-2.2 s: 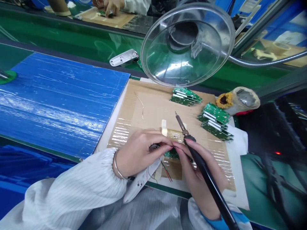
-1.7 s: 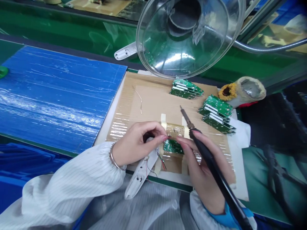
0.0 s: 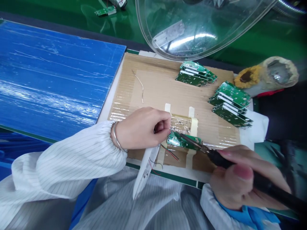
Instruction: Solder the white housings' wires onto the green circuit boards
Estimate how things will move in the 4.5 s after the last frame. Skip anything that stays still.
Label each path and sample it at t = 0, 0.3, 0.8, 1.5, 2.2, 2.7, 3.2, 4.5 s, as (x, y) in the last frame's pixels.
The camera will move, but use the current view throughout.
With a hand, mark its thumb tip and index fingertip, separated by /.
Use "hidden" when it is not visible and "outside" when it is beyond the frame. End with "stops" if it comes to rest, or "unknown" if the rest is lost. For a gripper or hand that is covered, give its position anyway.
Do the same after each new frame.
black soldering iron: hidden (223, 160) (210, 160) (225, 159) (267, 159) (233, 159) (244, 160) outside
white plastic housing with wires: (146, 165) (147, 165) (139, 192) (137, 112) (136, 116) (133, 117) (132, 117) (130, 116)
left hand: (166, 131)/(165, 135) (168, 130)/(166, 134) (172, 166)/(165, 170) (149, 135)/(154, 128) (163, 135)/(165, 134) (165, 134)/(167, 135) (165, 135)/(167, 136) (165, 133)/(165, 136)

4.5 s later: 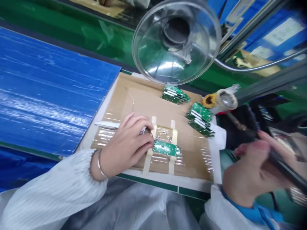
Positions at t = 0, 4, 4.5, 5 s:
white plastic housing with wires: (120, 127) (117, 131) stops

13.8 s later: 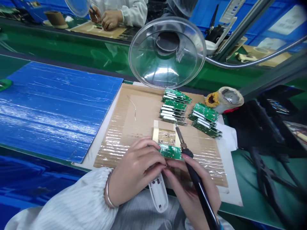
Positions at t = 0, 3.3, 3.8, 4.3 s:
black soldering iron: (196, 179) hidden (218, 203) (220, 204)
left hand: (164, 164)/(165, 167) (163, 156)/(165, 160) (164, 159)/(166, 161) (164, 159)/(166, 162)

